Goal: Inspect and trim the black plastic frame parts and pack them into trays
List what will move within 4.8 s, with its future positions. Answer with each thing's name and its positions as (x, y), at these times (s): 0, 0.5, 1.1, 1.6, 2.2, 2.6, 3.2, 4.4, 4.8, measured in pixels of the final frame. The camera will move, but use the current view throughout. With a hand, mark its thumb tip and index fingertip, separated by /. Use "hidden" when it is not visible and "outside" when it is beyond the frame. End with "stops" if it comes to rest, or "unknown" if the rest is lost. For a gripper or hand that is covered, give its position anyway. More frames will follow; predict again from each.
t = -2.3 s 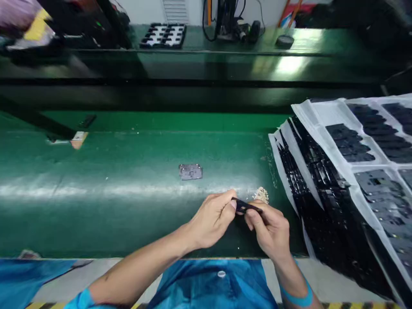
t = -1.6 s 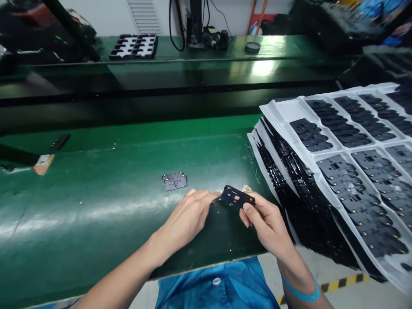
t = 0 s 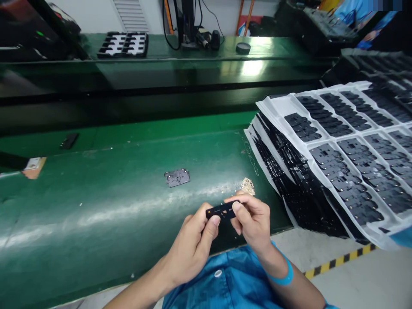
black plastic frame part: (222, 211) (220, 210) (220, 210) (218, 210) (213, 211) (210, 210) (200, 211) (176, 176) hidden
black plastic frame part: (69, 140) (69, 140) (69, 140) (69, 140) (69, 140) (69, 140) (69, 140) (69, 140) (110, 130)
right hand: (236, 199)/(227, 205) (230, 201)/(220, 205) (232, 203)/(222, 206) (228, 206)/(221, 206) (224, 212)/(214, 207) (220, 204)/(211, 204) (206, 198)/(202, 206) (202, 202)/(199, 197) (204, 205)/(200, 208)

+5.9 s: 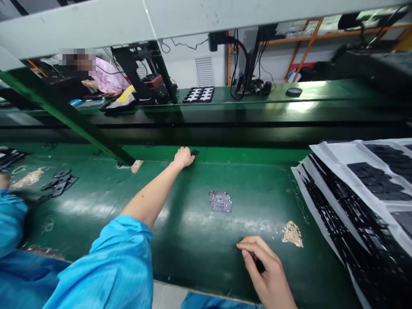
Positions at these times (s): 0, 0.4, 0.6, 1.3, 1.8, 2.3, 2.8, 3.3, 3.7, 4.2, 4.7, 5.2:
black plastic frame part: (194, 154) (251, 197) (293, 232) (315, 246) (317, 241) (314, 247) (304, 233) (296, 231) (293, 229) (289, 226) (278, 233) (278, 234)
left hand: (195, 155)/(191, 151) (238, 187)/(233, 200) (268, 232)/(263, 241) (273, 245)/(271, 255) (278, 244)/(271, 254) (277, 244)/(265, 249) (272, 236)/(263, 244) (270, 236)/(261, 243) (269, 235)/(260, 242) (271, 231)/(265, 241) (259, 228)/(256, 246) (258, 232)/(257, 244)
right hand: (245, 250)/(238, 252) (267, 235)/(261, 224) (280, 228)/(272, 222) (292, 238)/(281, 240) (293, 236)/(279, 239) (290, 237)/(279, 238) (292, 236)/(281, 236) (287, 232)/(278, 237) (287, 231)/(278, 236) (289, 232)/(284, 240) (281, 249)/(273, 240) (282, 247)/(273, 241)

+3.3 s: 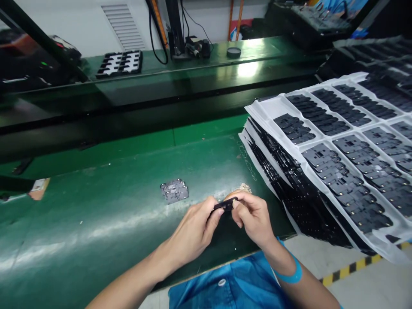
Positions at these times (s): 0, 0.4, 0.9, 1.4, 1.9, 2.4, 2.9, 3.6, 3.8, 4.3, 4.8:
black plastic frame part: (225, 205) (225, 204) (225, 203) (219, 214) (221, 214) (222, 210) (229, 201) (237, 195) (230, 201) (225, 212) (222, 215)
left hand: (219, 210)/(212, 219) (219, 209)/(212, 218) (218, 205)/(215, 216) (205, 209)/(207, 225) (207, 211)/(208, 223) (210, 205)/(211, 220) (218, 201)/(219, 211) (222, 205)/(227, 202) (223, 206)/(226, 206) (220, 216)/(216, 232) (214, 219)/(215, 234)
right hand: (233, 199)/(227, 206) (233, 199)/(227, 206) (234, 199)/(232, 207) (229, 218)/(218, 215) (230, 215)/(220, 214) (231, 212)/(222, 211) (238, 203)/(232, 205) (248, 197)/(240, 195) (243, 201)/(234, 194) (237, 204)/(230, 207) (231, 204)/(232, 215)

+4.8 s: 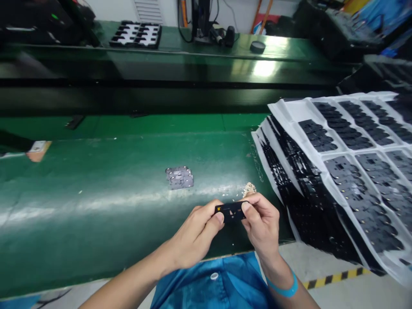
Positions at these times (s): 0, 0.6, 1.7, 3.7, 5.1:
black plastic frame part: (232, 210) (222, 211) (202, 213) hidden hidden
black plastic frame part: (75, 122) (75, 122) (75, 122) hidden (225, 206)
left hand: (224, 212)/(222, 228) (211, 203)/(211, 220) (190, 205)/(187, 222) unknown
right hand: (243, 201)/(241, 212) (232, 207)/(227, 209) (211, 207)/(207, 209) (241, 187)/(234, 179) (232, 202)/(222, 205)

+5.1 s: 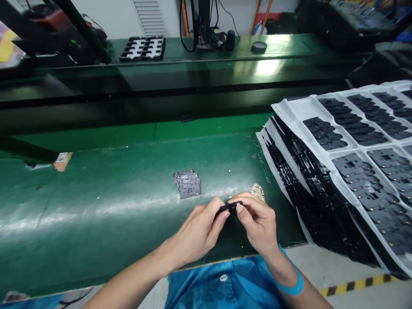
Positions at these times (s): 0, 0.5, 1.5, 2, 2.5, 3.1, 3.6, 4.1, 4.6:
black plastic frame part: (229, 208) (232, 205) (213, 207) (218, 211) (218, 213) (222, 213) (231, 209) (246, 205) (263, 202)
left hand: (226, 213)/(222, 221) (227, 213)/(224, 220) (214, 199)/(214, 216) (214, 200)/(215, 216) (214, 199)/(212, 217) (217, 200)/(216, 217) (220, 199)/(219, 216) (227, 204)/(225, 213) (242, 200)/(237, 211)
right hand: (237, 204)/(228, 207) (238, 203)/(230, 206) (237, 210)/(229, 212) (236, 214)/(227, 214) (237, 215)/(232, 224) (240, 213)/(230, 212) (243, 212)/(233, 210) (250, 207)/(245, 210) (260, 202)/(252, 193)

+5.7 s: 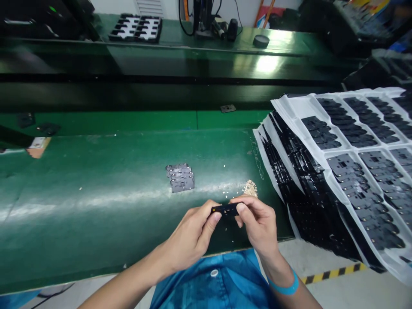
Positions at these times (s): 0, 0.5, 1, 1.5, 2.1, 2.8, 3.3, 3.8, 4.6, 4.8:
black plastic frame part: (227, 209) (220, 214) (218, 217) (212, 217) (200, 215) hidden hidden hidden (303, 108) (324, 111)
stack of black plastic frame parts: (181, 178) (181, 178) (181, 178) (181, 178) (181, 178) (178, 179) (178, 180) (175, 174) (252, 182) (256, 186)
left hand: (220, 214)/(223, 222) (212, 212)/(213, 227) (205, 209)/(206, 227) (200, 205)/(198, 224) (192, 210)/(187, 229) (174, 190)/(168, 184) (175, 189)/(168, 180) (180, 184)/(168, 177) (317, 107)/(294, 104) (332, 113)/(324, 103)
right hand: (238, 202)/(229, 204) (232, 208)/(225, 206) (228, 212)/(221, 208) (221, 220)/(214, 209) (211, 211)/(205, 206) (188, 186)/(173, 166) (181, 187)/(176, 173) (178, 188)/(177, 173) (266, 175)/(245, 178) (271, 180)/(249, 179)

